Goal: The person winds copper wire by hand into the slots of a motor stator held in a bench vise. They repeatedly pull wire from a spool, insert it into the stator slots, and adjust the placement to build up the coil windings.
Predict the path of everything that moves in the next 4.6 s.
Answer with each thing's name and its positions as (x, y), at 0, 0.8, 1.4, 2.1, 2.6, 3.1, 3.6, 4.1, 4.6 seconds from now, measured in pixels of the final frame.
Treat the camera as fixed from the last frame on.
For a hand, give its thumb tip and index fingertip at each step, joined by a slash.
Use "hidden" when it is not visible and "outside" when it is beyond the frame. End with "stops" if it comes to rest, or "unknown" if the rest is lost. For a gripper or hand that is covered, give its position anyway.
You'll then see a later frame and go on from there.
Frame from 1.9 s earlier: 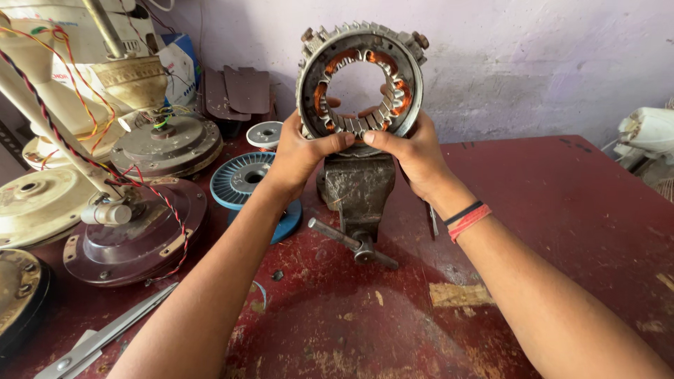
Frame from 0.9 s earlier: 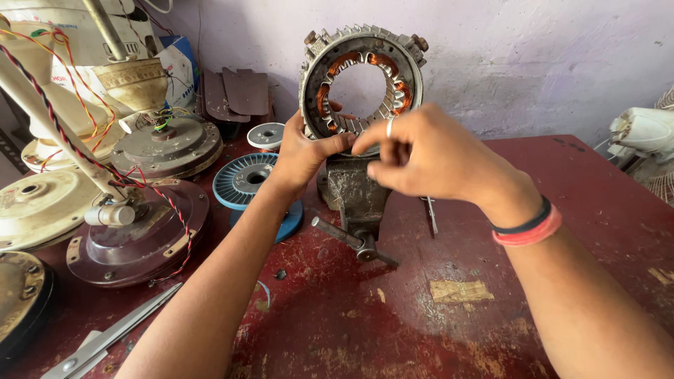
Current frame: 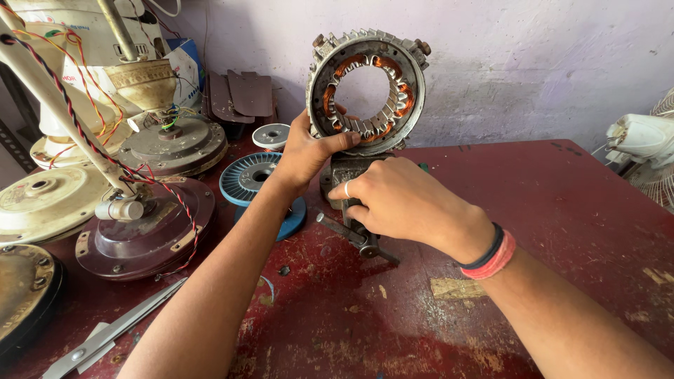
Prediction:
thin copper wire strand: hidden hidden (271, 298) (309, 310) (330, 298) (330, 289) (340, 193) (355, 156) (354, 150)
left hand: (356, 139)/(344, 111) (355, 138)/(344, 113) (351, 138)/(342, 112) (365, 143)/(339, 100) (365, 145)/(341, 102) (365, 147)/(339, 98) (355, 146)/(337, 98) (351, 133)/(341, 98) (350, 133)/(342, 102)
right hand: (352, 212)/(333, 202) (345, 337)/(352, 338) (367, 170)/(347, 143) (365, 209)/(362, 207) (342, 234)/(334, 232) (318, 237)/(311, 233) (340, 153)/(333, 150) (380, 126)/(373, 116) (366, 117)/(376, 115)

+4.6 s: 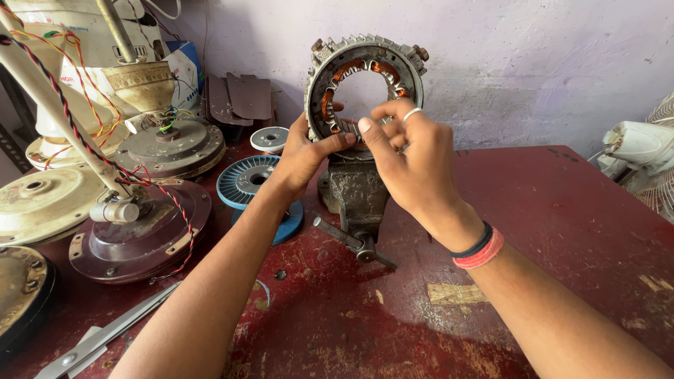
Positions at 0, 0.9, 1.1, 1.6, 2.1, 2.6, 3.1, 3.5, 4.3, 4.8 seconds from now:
thin copper wire strand: (353, 156) hidden hidden (353, 150) (355, 152) (348, 167) (338, 188) (338, 183) (339, 178) (342, 158)
left hand: (350, 138)/(342, 107) (345, 138)/(339, 113) (347, 139)/(341, 110) (324, 111)/(346, 109) (281, 92)/(349, 120) (294, 94)/(347, 120) (294, 93)/(349, 120) (288, 90)/(349, 113) (291, 89)/(343, 99) (347, 143)/(339, 104)
right hand: (366, 123)/(375, 122) (309, 167)/(316, 144) (340, 147)/(340, 145) (376, 141)/(365, 121) (378, 146)/(360, 118) (365, 150)/(358, 115) (348, 196)/(333, 179) (348, 176)/(339, 151) (348, 152)/(377, 157) (357, 154)/(362, 130)

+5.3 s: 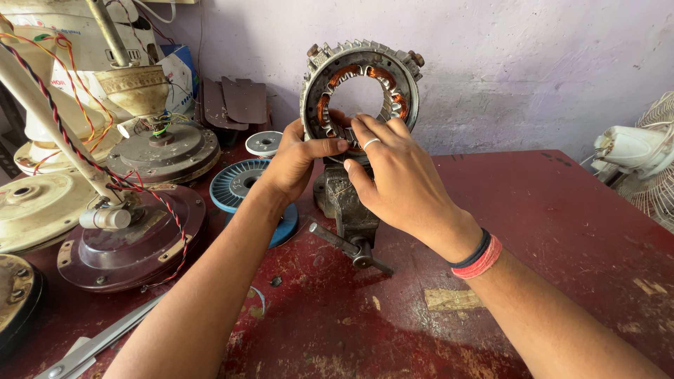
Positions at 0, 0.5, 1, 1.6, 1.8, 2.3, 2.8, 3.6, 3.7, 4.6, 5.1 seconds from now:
thin copper wire strand: (335, 160) (335, 162) (340, 163) (344, 163) (345, 163) (344, 163) (346, 165) (345, 165) (344, 167) (345, 177) (346, 178)
left hand: (341, 147)/(341, 118) (340, 149)/(345, 120) (341, 152)/(344, 123) (344, 145)/(346, 130) (343, 148)/(345, 139) (347, 149)/(337, 108) stops
right hand: (349, 163)/(357, 120) (347, 164)/(356, 122) (361, 164)/(358, 143) (361, 156)/(366, 146) (362, 155)/(366, 145) (360, 157)/(366, 145) (363, 157)/(365, 146) (363, 161)/(364, 157) (362, 164)/(365, 166) (361, 177)/(371, 184) (364, 178)/(374, 189)

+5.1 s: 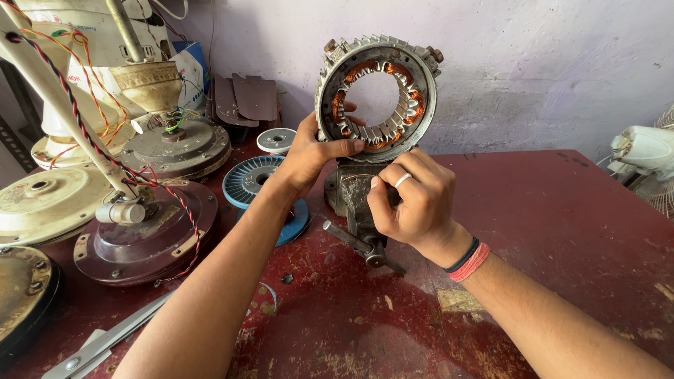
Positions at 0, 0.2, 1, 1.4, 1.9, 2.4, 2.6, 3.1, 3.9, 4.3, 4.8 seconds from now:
thin copper wire strand: (358, 177) (359, 179) (357, 185) (352, 195) (356, 186) hidden hidden hidden hidden hidden hidden
left hand: (361, 147)/(353, 108) (361, 149)/(353, 109) (361, 151)/(351, 112) (360, 154)/(350, 115) (365, 154)/(354, 109) (364, 152)/(353, 111) (364, 152)/(353, 114) (366, 152)/(354, 109) (365, 151)/(354, 118) stops
right hand: (377, 176)/(387, 187) (381, 179)/(391, 189) (381, 186)/(394, 196) (365, 201)/(383, 211) (429, 108)/(459, 79) (382, 139)/(391, 99) (380, 144)/(390, 101) (382, 149)/(389, 113) (421, 116)/(423, 103) (404, 162)/(395, 157) (379, 200)/(388, 202)

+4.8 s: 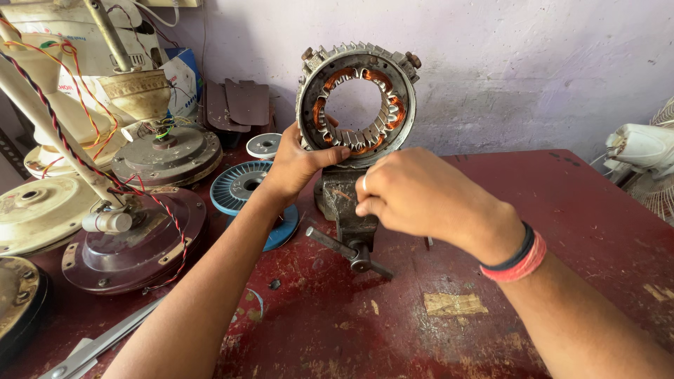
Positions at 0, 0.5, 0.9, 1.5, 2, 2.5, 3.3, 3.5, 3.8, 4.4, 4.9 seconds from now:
left hand: (347, 155)/(335, 125) (345, 153)/(335, 124) (347, 153)/(335, 124) (345, 153)/(334, 122) (345, 154)/(332, 117) (347, 153)/(333, 123) (352, 150)/(332, 109) (350, 151)/(334, 116) stops
right hand: (360, 204)/(369, 205) (330, 241)/(342, 229) (403, 112)/(433, 79) (364, 151)/(370, 124) (364, 153)/(369, 124) (365, 153)/(371, 123) (380, 141)/(377, 113) (466, 68)/(466, 69) (364, 170)/(357, 163) (346, 209)/(344, 204) (337, 248)/(321, 231)

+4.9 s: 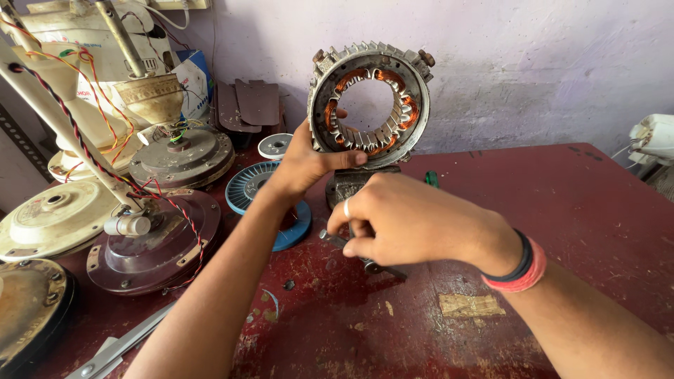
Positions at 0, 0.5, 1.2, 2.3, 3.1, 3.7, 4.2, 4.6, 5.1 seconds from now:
blue spool of copper wire: (266, 200) (271, 205) (235, 142) (277, 86) (208, 52) (235, 145) (253, 196) (259, 204) (244, 199)
thin copper wire strand: hidden hidden (291, 210) hidden (315, 16) (310, 223) (321, 312) (360, 203) (354, 187)
left hand: (364, 160)/(345, 116) (282, 227)/(272, 184) (217, 105)/(208, 90) outside/(222, 2) outside (242, 111)/(224, 87) (275, 174)/(261, 163) (289, 203)/(274, 174) (356, 154)/(337, 88)
right hand: (349, 251)/(333, 234) (328, 225)/(324, 222) (348, 224)/(375, 221) (415, 98)/(403, 97) (465, 58)/(461, 75) (440, 303)/(394, 284) outside (409, 378)/(353, 340) (424, 205)/(390, 183)

